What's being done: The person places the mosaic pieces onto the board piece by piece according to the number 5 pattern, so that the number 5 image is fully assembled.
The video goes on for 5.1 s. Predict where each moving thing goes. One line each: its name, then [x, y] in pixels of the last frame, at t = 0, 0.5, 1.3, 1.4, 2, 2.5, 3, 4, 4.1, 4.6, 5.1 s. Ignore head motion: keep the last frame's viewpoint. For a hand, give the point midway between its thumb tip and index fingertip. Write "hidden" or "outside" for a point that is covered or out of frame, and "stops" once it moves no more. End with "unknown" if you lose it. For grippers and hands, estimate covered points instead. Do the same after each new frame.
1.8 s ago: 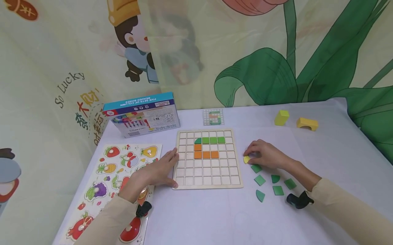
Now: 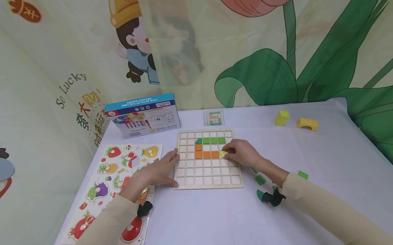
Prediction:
green square tile: [255, 170] [255, 170] [255, 170] [255, 170] [257, 167] [237, 160] [224, 161] stops
right hand: [223, 155] [223, 156] [248, 154] [253, 158] [257, 168] [238, 162] [225, 162] [229, 161] [233, 161] [258, 180] [259, 182]

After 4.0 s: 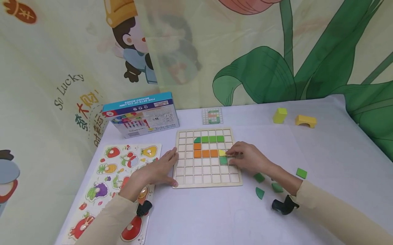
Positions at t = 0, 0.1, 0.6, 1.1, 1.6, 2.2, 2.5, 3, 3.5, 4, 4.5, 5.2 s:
green square tile: [259, 178] [259, 178] [259, 178] [259, 178] [240, 169] [224, 169] stops
dark green quarter-circle tile: [274, 175] [274, 175] [274, 175] [274, 175] [274, 175] [274, 175] [274, 175] [274, 175] [274, 175] [273, 175] [243, 171] [225, 177]
right hand: [228, 160] [232, 160] [257, 178] [258, 180] [238, 172] [223, 171] [223, 171] [252, 163] [273, 176] [270, 178] [240, 174] [221, 180]

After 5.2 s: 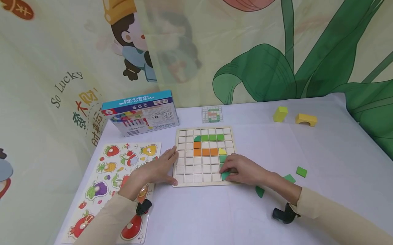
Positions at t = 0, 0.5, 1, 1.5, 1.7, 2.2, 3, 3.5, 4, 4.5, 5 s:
green square tile: [290, 179] [290, 179] [290, 179] [290, 179] [289, 179] [286, 177] [224, 172] [216, 175] stops
right hand: [221, 179] [222, 179] [228, 177] [277, 173] [287, 180] [284, 179] [223, 175] [214, 179] [215, 181] [216, 179] [254, 170]

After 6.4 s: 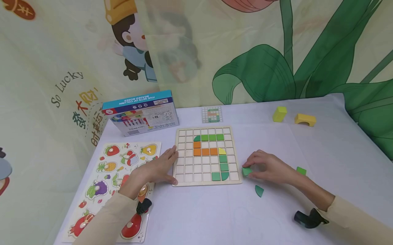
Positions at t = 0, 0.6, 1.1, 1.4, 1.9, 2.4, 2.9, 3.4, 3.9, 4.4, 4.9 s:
green square tile: [247, 171] [208, 177] stops
dark green quarter-circle tile: [259, 191] [259, 191] [259, 191] [259, 191] [259, 191] [259, 191] [258, 186] [254, 182] [212, 176] [197, 177] [198, 177]
right hand: [245, 174] [206, 179] [205, 179] [205, 180] [220, 176] [257, 181] [256, 190] [251, 186] [210, 180] [194, 181] [195, 181]

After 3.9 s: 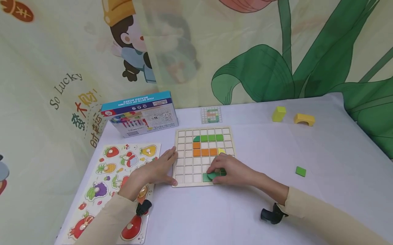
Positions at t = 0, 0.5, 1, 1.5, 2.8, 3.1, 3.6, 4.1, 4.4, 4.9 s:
dark green quarter-circle tile: [212, 176] [197, 177] stops
lime green square tile: [301, 171] [301, 171] [301, 171] [301, 171] [305, 173] [305, 174] [292, 170] [228, 163] [203, 167] [197, 168]
right hand: [210, 180] [193, 182] [195, 181] [199, 180] [299, 173] [304, 176] [291, 172] [226, 166] [201, 169] [195, 171]

